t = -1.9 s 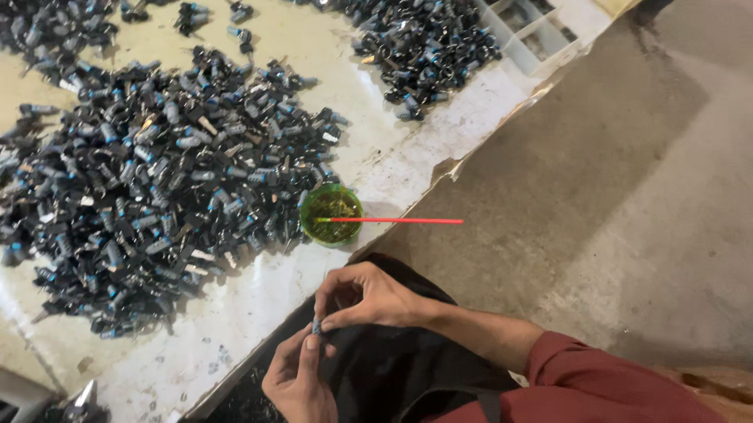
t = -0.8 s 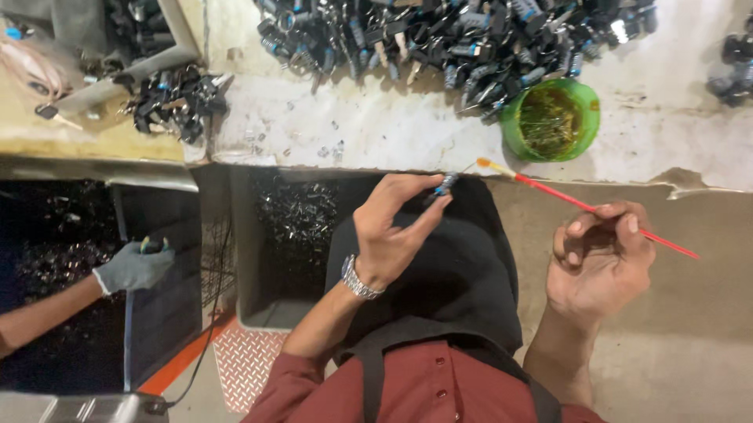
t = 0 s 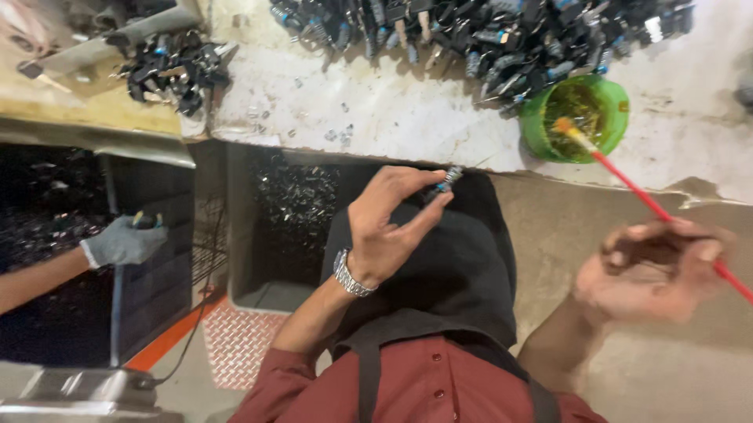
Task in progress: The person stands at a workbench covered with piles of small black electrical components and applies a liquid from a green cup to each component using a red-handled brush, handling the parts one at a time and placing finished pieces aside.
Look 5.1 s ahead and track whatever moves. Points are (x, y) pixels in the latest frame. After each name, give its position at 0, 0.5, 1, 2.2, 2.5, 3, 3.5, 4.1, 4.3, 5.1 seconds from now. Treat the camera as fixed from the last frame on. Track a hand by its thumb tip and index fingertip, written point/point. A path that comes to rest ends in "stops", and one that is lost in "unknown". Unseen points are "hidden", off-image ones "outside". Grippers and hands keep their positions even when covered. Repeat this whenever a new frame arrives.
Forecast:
red-handled brush: (659, 211) (653, 180) (653, 180) (653, 180) (653, 180) (681, 202) (631, 209) (596, 214) (625, 223) (664, 168)
gray-blue lock cylinder with key: hidden hidden (366, 52) (466, 189) (468, 206) (455, 187) (450, 179) (463, 177) (464, 176) hidden
left hand: (442, 197)/(435, 174) (413, 97)/(397, 86) (367, 71)/(359, 45) (455, 201)/(459, 178) (461, 215)/(468, 193) (449, 197)/(453, 171) (449, 186)/(444, 164) (463, 191)/(458, 161) (462, 190)/(456, 161) (385, 88)/(366, 64)
right hand: (718, 244)/(677, 232) (544, 195)/(554, 202) (437, 150)/(462, 105) (474, 204)/(486, 200) (485, 207)/(490, 205) (713, 213)/(682, 189) (688, 233)/(653, 215) (668, 231)/(625, 225) (685, 243)/(637, 235) (574, 180)/(562, 189)

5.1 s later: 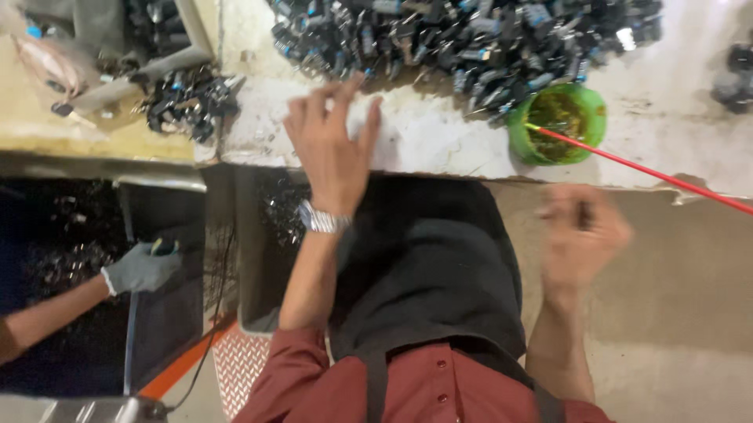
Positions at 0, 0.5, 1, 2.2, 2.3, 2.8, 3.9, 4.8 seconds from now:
red-handled brush: (641, 168) (641, 168) (641, 168) (641, 168) (641, 168) (641, 168) (638, 162) (634, 210)
gray-blue lock cylinder with key: hidden (346, 96) (382, 152) (432, 183) (435, 184) (451, 185) (452, 195) (446, 189)
left hand: (378, 107)/(360, 86) (356, 109)/(342, 85) (372, 154)/(382, 130) (426, 194)/(422, 167) (432, 197)/(428, 170) (440, 203)/(442, 179) (447, 206)/(448, 181) (444, 197)/(438, 177)
right hand: (561, 181)/(552, 191) (426, 160)/(445, 121) (456, 163)/(458, 144) (454, 184)/(456, 173) (454, 186)/(458, 175) (463, 198)/(470, 187) (612, 184)/(641, 161) (692, 216)/(651, 210)

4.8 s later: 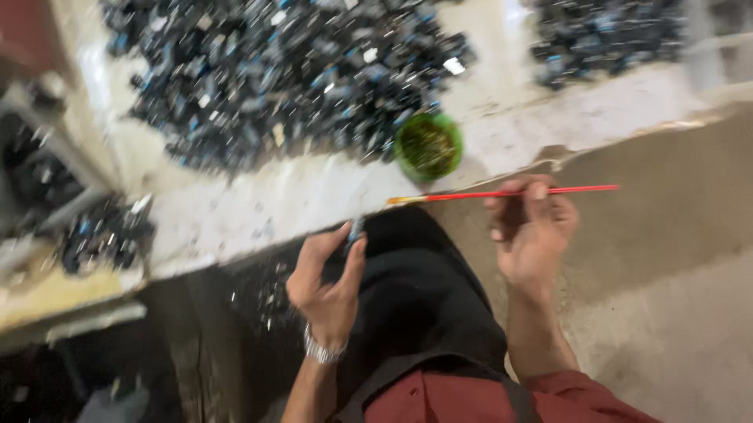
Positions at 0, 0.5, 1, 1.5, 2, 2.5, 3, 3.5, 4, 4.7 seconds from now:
red-handled brush: (504, 194) (485, 203) (492, 189) (493, 155) stops
gray-blue lock cylinder with key: hidden hidden hidden hidden (259, 158) (270, 237) (289, 227) (306, 220) (341, 228) (372, 222)
left hand: (357, 239)/(343, 224) (364, 240)/(344, 221) (366, 243)/(347, 226) (320, 219)/(306, 201) (262, 171)/(250, 159) (246, 239)/(262, 233) (293, 240)/(284, 216) (311, 238)/(299, 215) (342, 249)/(324, 226) (371, 239)/(365, 222)
right hand: (544, 183)/(518, 188) (526, 196)/(501, 206) (531, 190)/(506, 194) (488, 168)/(493, 168) (321, 208)/(326, 171) (316, 206)/(324, 158) (327, 222)/(330, 174) (357, 222)/(348, 220) (368, 214)/(368, 204) (383, 228)/(385, 219)

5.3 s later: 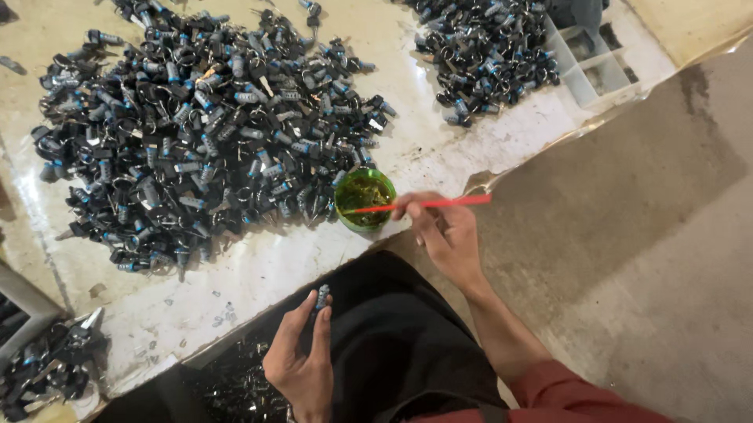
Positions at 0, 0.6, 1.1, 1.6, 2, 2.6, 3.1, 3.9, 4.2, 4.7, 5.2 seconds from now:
red-handled brush: (416, 206) (418, 236) (423, 246) (429, 204) (421, 190) stops
left hand: (324, 309)/(310, 292) (317, 306)/(294, 295) (318, 308)/(293, 296) (232, 368)/(199, 363) (223, 313)/(211, 300) (200, 320)/(196, 313) (199, 348)/(190, 336) (235, 355)/(224, 345) (215, 372)/(201, 365) (214, 315)/(199, 307) (216, 254)/(185, 248)
right hand: (420, 207)/(408, 201) (441, 227)/(426, 238) (447, 241)/(431, 244) (420, 207)/(413, 213) (470, 211)/(466, 200) (625, 17)/outside unknown

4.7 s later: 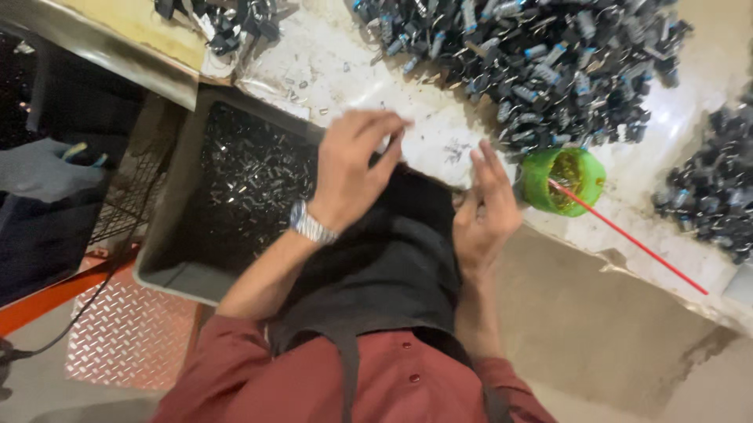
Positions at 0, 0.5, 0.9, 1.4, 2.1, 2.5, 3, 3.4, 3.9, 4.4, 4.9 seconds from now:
red-handled brush: (628, 236) (628, 236) (628, 236) (628, 236) (628, 236) (628, 236) (628, 236) (628, 236) (672, 263) (613, 271) (604, 276)
gray-blue lock cylinder with key: hidden hidden hidden (409, 82) (421, 164) (482, 226) (482, 224) (467, 217) (469, 212) (496, 215) (494, 213)
left hand: (400, 138)/(405, 120) (436, 90)/(432, 57) (451, 96)/(439, 86) (411, 89)/(400, 71) (427, 135)/(428, 126) (470, 236)/(474, 213) (474, 238)/(488, 227) (460, 227)/(467, 207) (462, 223)/(465, 203) (488, 227)/(494, 204) (488, 226)/(494, 203)
right hand: (478, 178)/(478, 149) (448, 193)/(464, 163) (474, 220)/(481, 209) (451, 246)/(464, 239) (471, 241)/(475, 234) (493, 236)/(503, 232) (481, 236)/(488, 231) (585, 241)/(616, 226) (662, 245)/(640, 235) (633, 281)/(605, 272) (614, 279)/(598, 269)

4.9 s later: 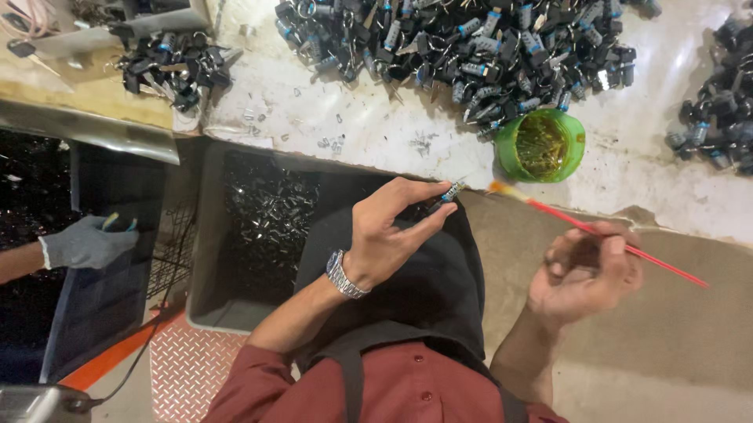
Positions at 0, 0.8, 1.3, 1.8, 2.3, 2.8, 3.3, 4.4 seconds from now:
red-handled brush: (599, 235) (631, 202) (631, 202) (631, 202) (631, 202) (631, 202) (662, 217) (567, 230)
gray-blue lock cylinder with key: hidden hidden (341, 88) (443, 190) (457, 201) (454, 215) (443, 203) (447, 194)
left hand: (450, 209)/(444, 183) (408, 63)/(388, 46) (326, 61)/(322, 51) (437, 202)/(437, 174) (452, 208)/(457, 191) (459, 220)/(465, 206) (436, 213)/(440, 187) (442, 210)/(439, 182)
right hand: (613, 237)/(593, 230) (501, 216)/(508, 212) (440, 175)/(469, 137) (463, 203)/(467, 192) (466, 213)/(473, 204) (459, 219)/(464, 216) (674, 216)/(647, 205) (614, 244)/(580, 239)

